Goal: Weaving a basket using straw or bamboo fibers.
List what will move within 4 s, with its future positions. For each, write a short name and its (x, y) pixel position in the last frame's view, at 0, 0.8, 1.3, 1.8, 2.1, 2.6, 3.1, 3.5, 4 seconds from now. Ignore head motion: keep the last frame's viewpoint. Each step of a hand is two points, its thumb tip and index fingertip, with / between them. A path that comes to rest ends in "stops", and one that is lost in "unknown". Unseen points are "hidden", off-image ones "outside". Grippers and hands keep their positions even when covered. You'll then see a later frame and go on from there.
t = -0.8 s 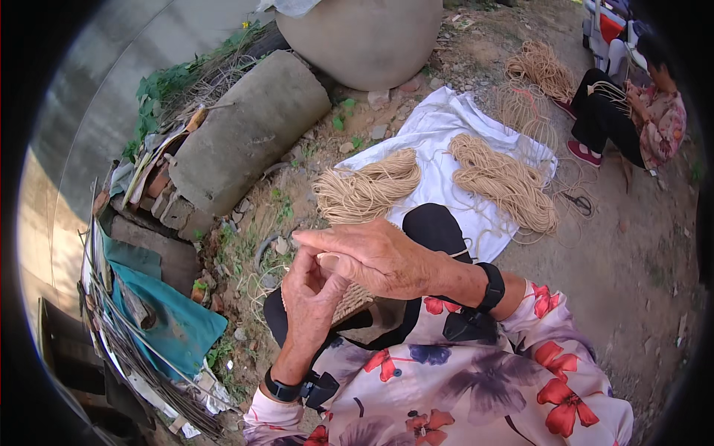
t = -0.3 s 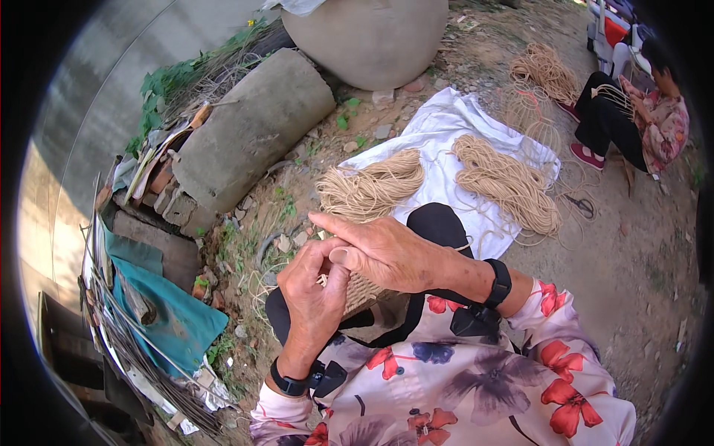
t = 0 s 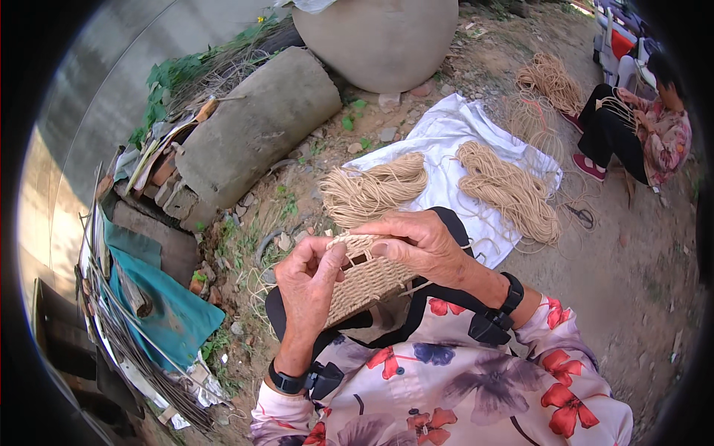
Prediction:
woven straw basket: (359, 281) (357, 271) (358, 272) (356, 275) (354, 280) (321, 292) (339, 279) stops
straw weaving strand: (348, 248) (375, 249) (370, 248) (382, 256) (368, 245) (299, 257) (352, 257) (356, 258) (348, 256)
left hand: (338, 244)/(339, 247) (367, 258)/(367, 252) (355, 250)/(354, 246) (354, 257)/(353, 255) (354, 257)/(350, 252) (280, 268)/(269, 254) (339, 261)/(329, 244) (333, 253)/(330, 252) (341, 257)/(331, 257)
right hand: (373, 250)/(357, 234) (393, 249)/(395, 249) (383, 252)/(382, 247) (375, 249)/(378, 260) (378, 257)/(374, 261) (316, 274)/(291, 249) (367, 254)/(359, 248) (365, 257)/(363, 251) (362, 262)/(363, 257)

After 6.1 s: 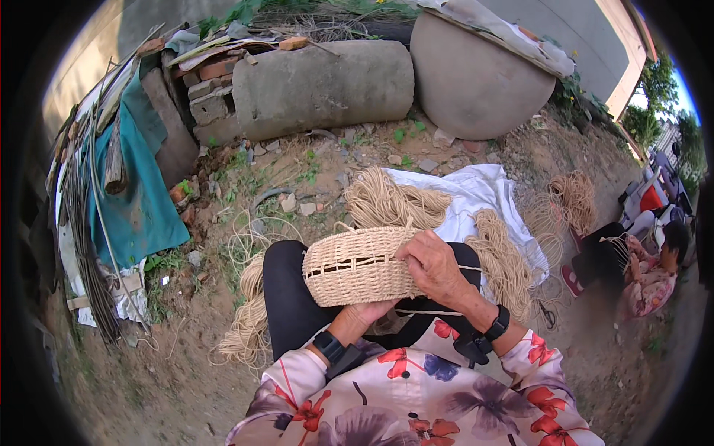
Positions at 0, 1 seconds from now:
left hand: (401, 295)/(406, 282) (404, 309)/(407, 313)

